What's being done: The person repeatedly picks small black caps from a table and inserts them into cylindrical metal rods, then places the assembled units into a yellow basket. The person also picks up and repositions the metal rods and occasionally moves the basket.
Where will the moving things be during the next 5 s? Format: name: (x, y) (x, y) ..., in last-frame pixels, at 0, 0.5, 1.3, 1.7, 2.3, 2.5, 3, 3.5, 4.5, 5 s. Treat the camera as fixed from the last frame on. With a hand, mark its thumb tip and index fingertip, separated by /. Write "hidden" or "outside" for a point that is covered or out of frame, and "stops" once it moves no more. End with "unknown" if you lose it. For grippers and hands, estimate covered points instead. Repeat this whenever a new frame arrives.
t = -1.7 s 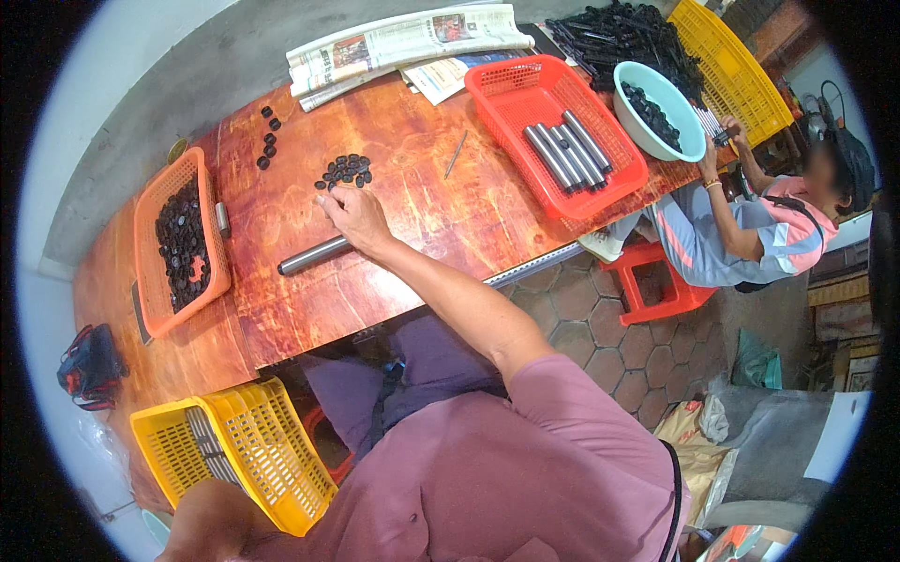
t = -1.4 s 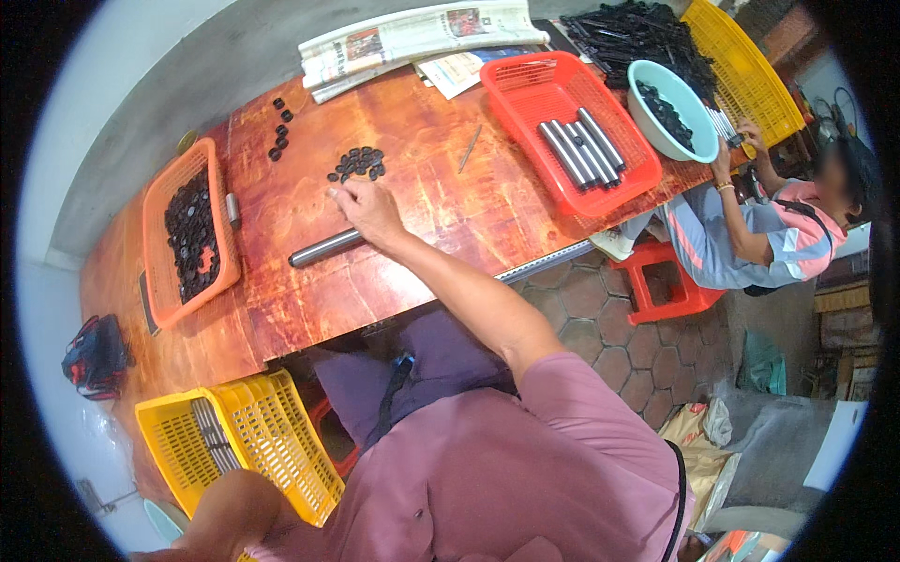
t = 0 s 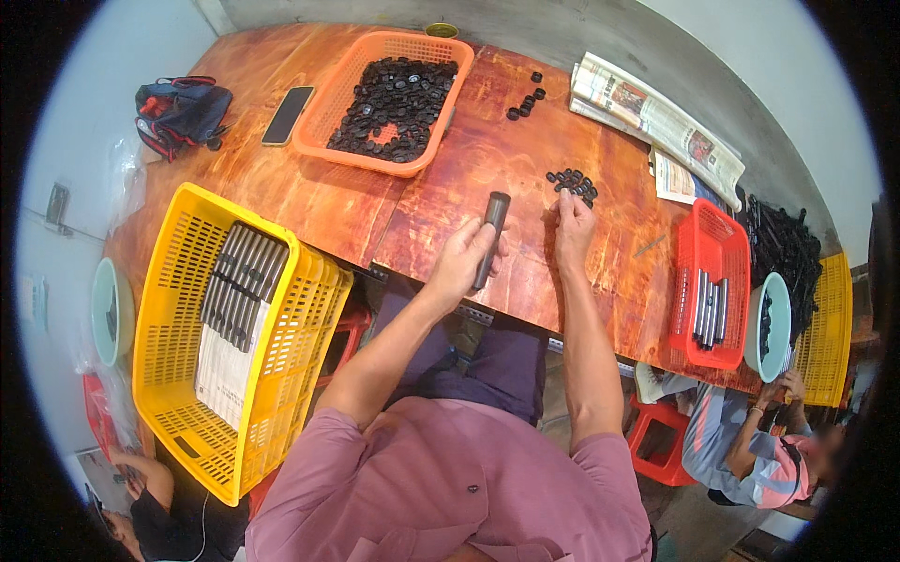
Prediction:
grey metal tube: (489, 240) (486, 252) (377, 280) (198, 287) (245, 340) (251, 351) (258, 331) stops
left hand: (489, 226)/(504, 228) (494, 266)/(499, 235) (397, 289)/(388, 263) (219, 277)/(192, 251) (250, 336)/(233, 325) (251, 366)/(242, 354) (264, 346)/(253, 335) (266, 344)/(252, 338) (275, 329)/(253, 307) (200, 292)/(167, 271)
right hand: (565, 189)/(556, 212) (562, 192)/(558, 216) (566, 185)/(566, 209) (569, 185)/(570, 208) (564, 187)/(569, 203) (568, 188)/(571, 193) (564, 188)/(567, 200) (567, 188)/(575, 192) (562, 188)/(567, 197) (556, 191)/(561, 201)

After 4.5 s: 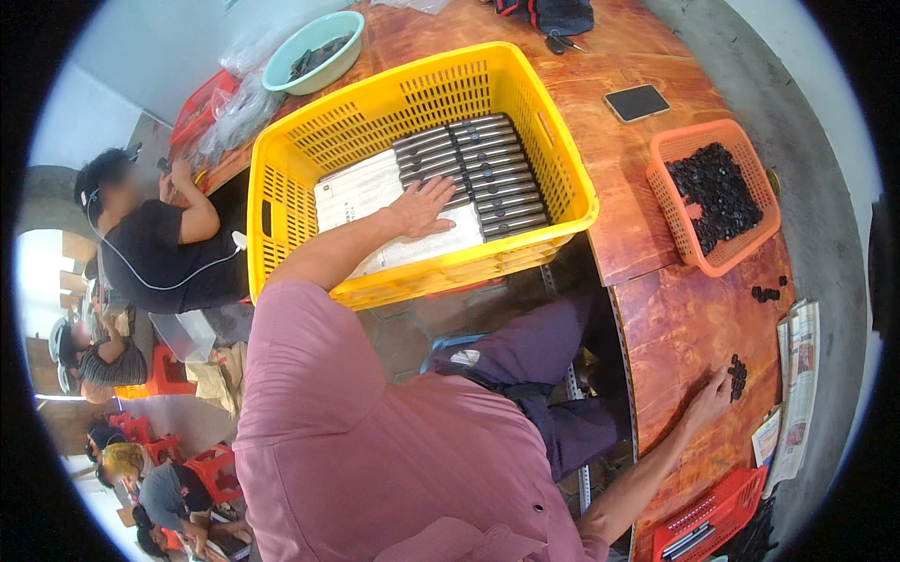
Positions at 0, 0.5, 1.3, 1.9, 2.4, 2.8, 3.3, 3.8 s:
left hand: (452, 221)/(450, 185) (471, 142)/(463, 93) (659, 341)/(681, 318) (660, 333)/(671, 315) (663, 338)/(675, 322) (662, 337)/(673, 321) (660, 341)/(672, 324) (671, 369)/(685, 355)
right hand: (724, 368)/(717, 374) (722, 367)/(715, 374) (679, 421)/(679, 418) (695, 513)/(695, 512) (710, 493)/(713, 494) (707, 500)/(710, 494) (716, 501)/(720, 499) (761, 518)/(774, 510)

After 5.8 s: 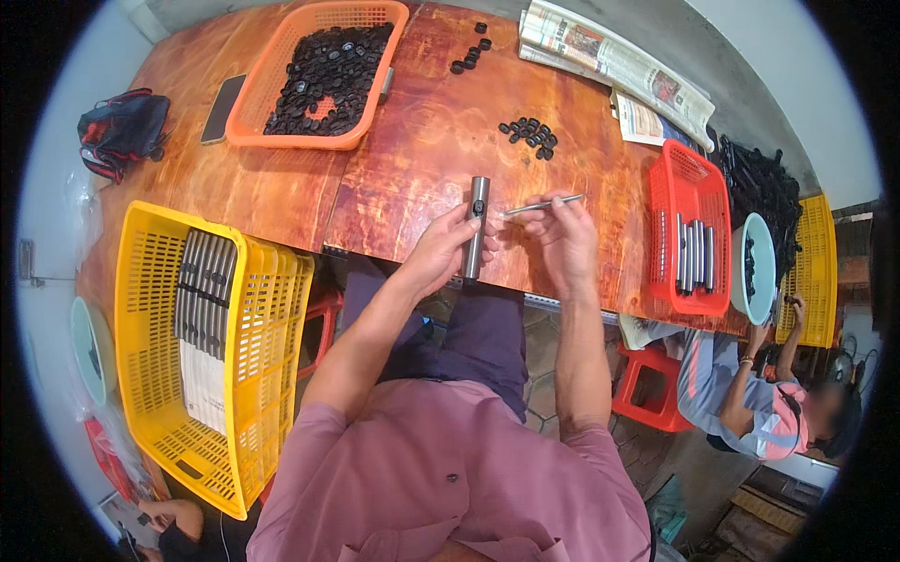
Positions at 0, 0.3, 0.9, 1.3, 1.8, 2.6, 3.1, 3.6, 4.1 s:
thin metal pick tool: (544, 204) (532, 204) (523, 209) hidden hidden (609, 188) stops
small black oval cap: hidden hidden hidden hidden hidden hidden (546, 186) (546, 186) (489, 212)
right hand: (559, 197)/(549, 194) (543, 198)/(533, 195) (530, 204)/(522, 202) (584, 191)/(579, 179) (596, 189)/(593, 171) (526, 185)/(531, 184) (553, 177)/(551, 171) (547, 192)/(551, 179) (498, 220)/(500, 202)

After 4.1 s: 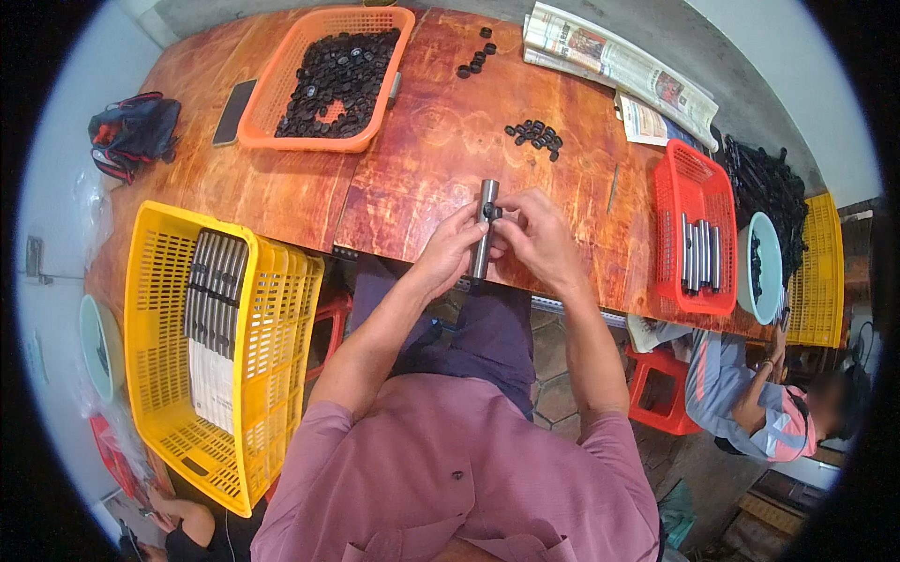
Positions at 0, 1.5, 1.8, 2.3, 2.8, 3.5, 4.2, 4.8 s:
grey metal tube: (484, 230) (484, 282) (490, 273) (489, 236) (487, 199) (489, 211) (484, 213) (483, 224)
small black oval cap: (495, 212) hidden (503, 250) hidden hidden hidden hidden hidden
left hand: (488, 222)/(496, 201) (495, 248)/(507, 264) (496, 250)/(507, 264) (492, 242)/(492, 223) (488, 214)/(489, 193) (491, 223)/(495, 202) (490, 226)/(496, 205) (490, 235)/(492, 215)
right hand: (504, 220)/(505, 202) (507, 231)/(504, 211) (517, 230)/(517, 209) (530, 212)/(521, 200) (522, 198)/(518, 188) (521, 220)/(525, 205) (501, 168)/(510, 168) (508, 175)/(513, 177)

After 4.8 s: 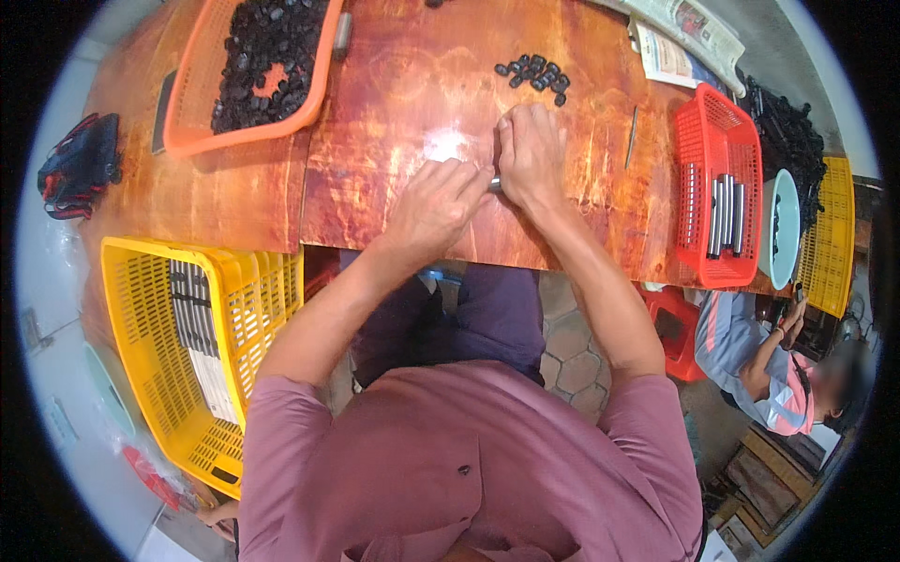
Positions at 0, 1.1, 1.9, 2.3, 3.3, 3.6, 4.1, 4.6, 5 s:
grey metal tube: (475, 185) (459, 141) (448, 183) (453, 186) (450, 180) stops
small black oval cap: hidden hidden hidden hidden hidden hidden (519, 146) (531, 99) (531, 99)
left hand: (485, 199)/(486, 175) (470, 151)/(463, 133) (449, 138)/(468, 161) (458, 145)/(472, 166) (461, 147)/(471, 153) (468, 160)/(461, 137) (474, 166)/(469, 143) (464, 162)/(464, 145) (465, 164)/(463, 143)
right hand: (502, 121)/(509, 122) (546, 102)/(534, 119) (528, 105)/(519, 125) (522, 108)/(517, 130) (512, 116)/(510, 129) (472, 156)/(473, 154) (515, 149)/(520, 139) (531, 132)/(534, 127) (560, 103)/(564, 94)

